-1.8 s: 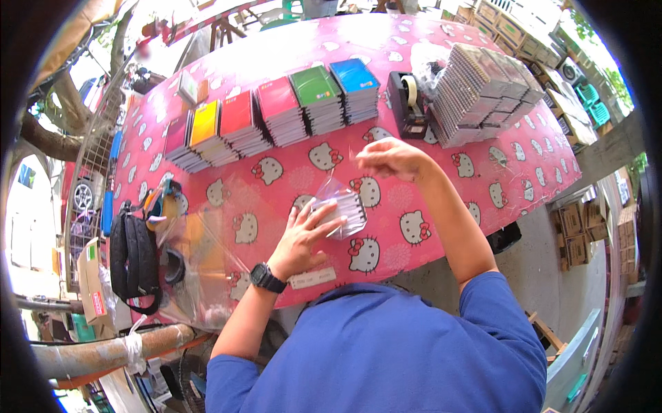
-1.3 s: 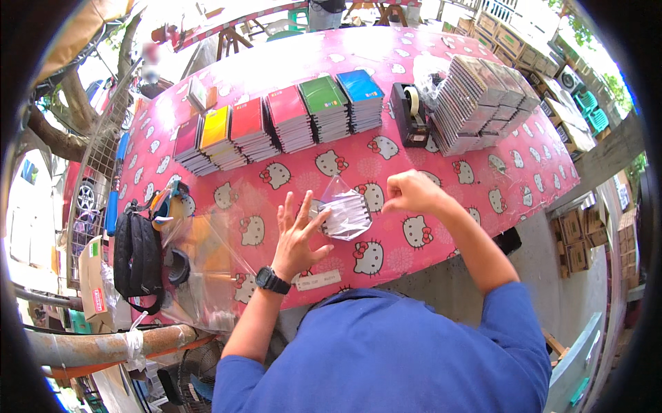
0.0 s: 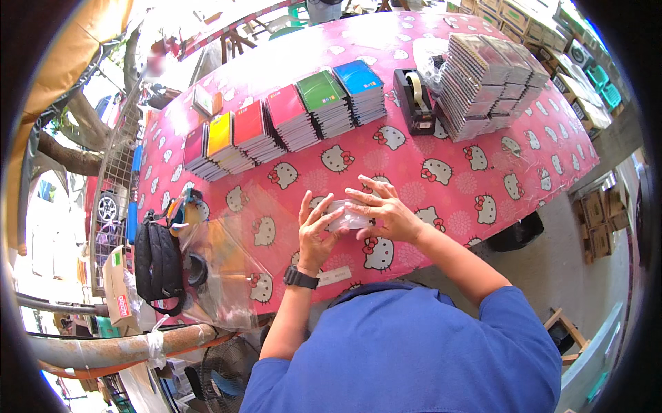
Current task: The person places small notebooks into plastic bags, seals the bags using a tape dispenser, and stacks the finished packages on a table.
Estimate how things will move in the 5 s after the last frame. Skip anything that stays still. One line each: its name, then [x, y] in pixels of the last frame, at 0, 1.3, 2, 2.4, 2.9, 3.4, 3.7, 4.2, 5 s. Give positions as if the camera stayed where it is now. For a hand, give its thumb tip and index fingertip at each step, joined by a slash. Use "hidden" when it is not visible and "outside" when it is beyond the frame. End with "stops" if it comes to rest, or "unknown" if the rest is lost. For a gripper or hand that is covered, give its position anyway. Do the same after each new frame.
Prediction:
plastic-wrapped bundle of small notebooks: [346, 216] [345, 217] [348, 214] [352, 216] [347, 220] [349, 217] [350, 216] [353, 213] [367, 200]
left hand: [350, 231]/[344, 211] [343, 236]/[347, 200] [342, 212]/[330, 189] [340, 205]/[318, 184] [370, 249]/[353, 213] [372, 246]/[355, 209] [373, 247]/[357, 211] [371, 249]/[360, 206] [357, 216]/[327, 168]
right hand: [359, 237]/[347, 207] [351, 240]/[347, 209] [353, 219]/[363, 209] [351, 206]/[358, 201] [413, 113]/[417, 110] [427, 117]/[430, 119] [387, 143]/[387, 147] [353, 208]/[363, 188] [400, 237]/[400, 227]

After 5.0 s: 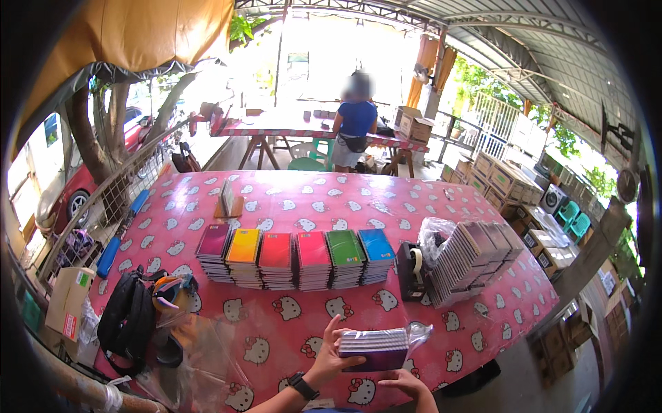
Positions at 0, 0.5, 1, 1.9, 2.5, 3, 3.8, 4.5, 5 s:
plastic-wrapped bundle of small notebooks: [373, 349] [365, 362] [351, 360] [360, 359] [358, 355] stops
left hand: [364, 360]/[344, 318] [366, 375]/[364, 342] [340, 347]/[338, 340] [370, 335]/[369, 328] [366, 374]/[371, 369] [338, 363]/[346, 356] [331, 387]/[345, 366] [335, 380]/[352, 359] [337, 389]/[348, 364]
right hand: [380, 380]/[379, 373] [369, 376]/[371, 348] [358, 378]/[361, 345] [382, 373]/[386, 363] [364, 380]/[364, 363] [371, 375]/[361, 367] [378, 379]/[351, 372] [385, 372]/[367, 363] [387, 374]/[364, 366]

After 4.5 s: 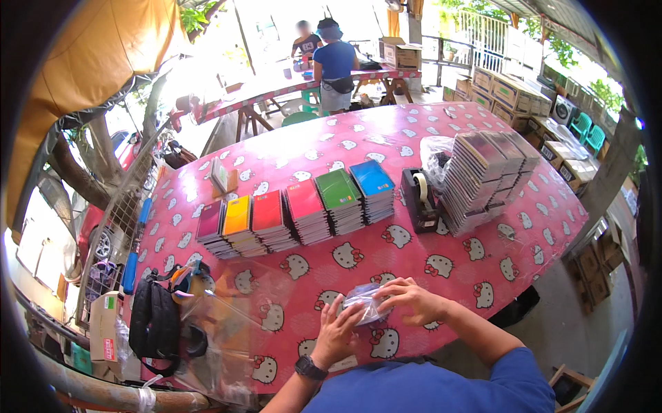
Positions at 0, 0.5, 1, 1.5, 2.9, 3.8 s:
left hand: [354, 335]/[365, 309] [356, 345]/[361, 316] [352, 348]/[354, 315] [352, 349]/[370, 316] [369, 345]/[374, 315] [360, 326]/[375, 308]
right hand: [404, 319]/[381, 313] [407, 321]/[377, 316] [407, 324]/[371, 326] [409, 330]/[375, 326] [379, 283]/[366, 278] [432, 218]/[433, 223]

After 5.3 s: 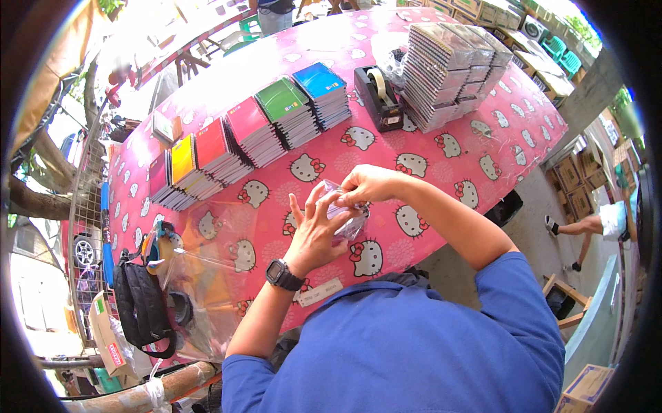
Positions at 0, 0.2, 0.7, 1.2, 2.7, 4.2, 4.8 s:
plastic-wrapped bundle of small notebooks: [343, 212] [341, 213] [341, 211] [343, 219] [345, 219] [342, 228] [344, 227]
left hand: [343, 245]/[355, 216] [337, 245]/[352, 216] [342, 235]/[345, 214] [348, 244]/[335, 220] [350, 241]/[337, 201] [332, 237]/[335, 230] [340, 233]/[335, 206]
right hand: [339, 206]/[350, 207] [341, 206]/[354, 208] [374, 219]/[381, 200] [356, 239]/[356, 222] [355, 242]/[343, 217] [354, 238]/[352, 231] [348, 234]/[354, 229]

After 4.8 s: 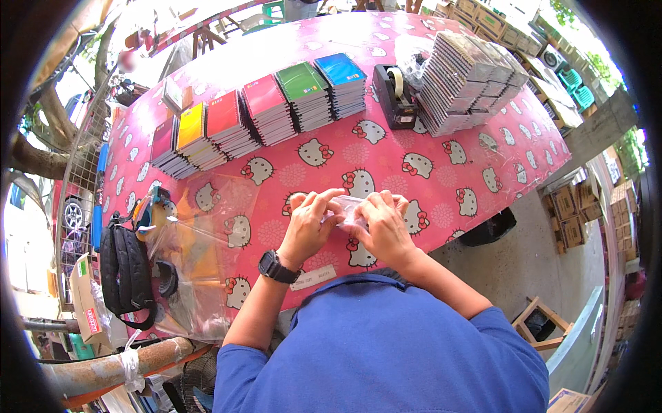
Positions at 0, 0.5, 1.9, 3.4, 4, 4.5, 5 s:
plastic-wrapped bundle of small notebooks: [349, 213] [344, 209] [337, 222] [344, 212] [503, 63] [504, 56] [498, 49]
clear plastic bag: hidden hidden hidden hidden hidden [212, 204] [219, 229]
left hand: [344, 219]/[344, 190] [343, 210]/[334, 181] [357, 256]/[354, 222] [340, 229]/[336, 185] [285, 196]/[278, 179] [255, 219]/[246, 209] [216, 237]/[210, 234]
right hand: [352, 220]/[358, 216] [346, 217]/[362, 202] [411, 108]/[414, 114] [357, 204]/[363, 188] [495, 90]/[516, 76] [503, 56]/[514, 51] [443, 58]/[439, 50]

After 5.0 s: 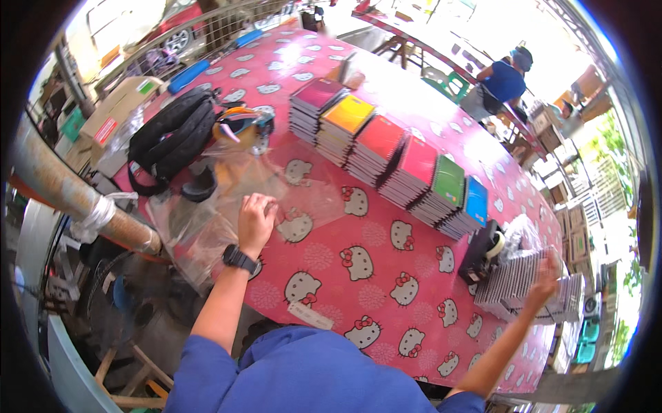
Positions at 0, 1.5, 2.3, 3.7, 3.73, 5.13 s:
clear plastic bag: [290, 206] [360, 272] [360, 269] [345, 263] stops
purple spiral notebook: [318, 94] [318, 94] [331, 85] [368, 282] [367, 283] [343, 250]
yellow spiral notebook: [349, 114] [349, 114] [349, 114] [355, 113] [355, 114] [351, 270]
left hand: [281, 208]/[278, 201] [352, 273]/[350, 246] [313, 98]/[304, 88] [361, 282]/[359, 264] [361, 283]/[359, 265] [346, 274]/[345, 255]
right hand: [542, 268]/[544, 259] [369, 292]/[381, 269] [383, 271]/[384, 261] [329, 127]/[326, 120] [328, 128]/[325, 119] [380, 255]/[387, 239]

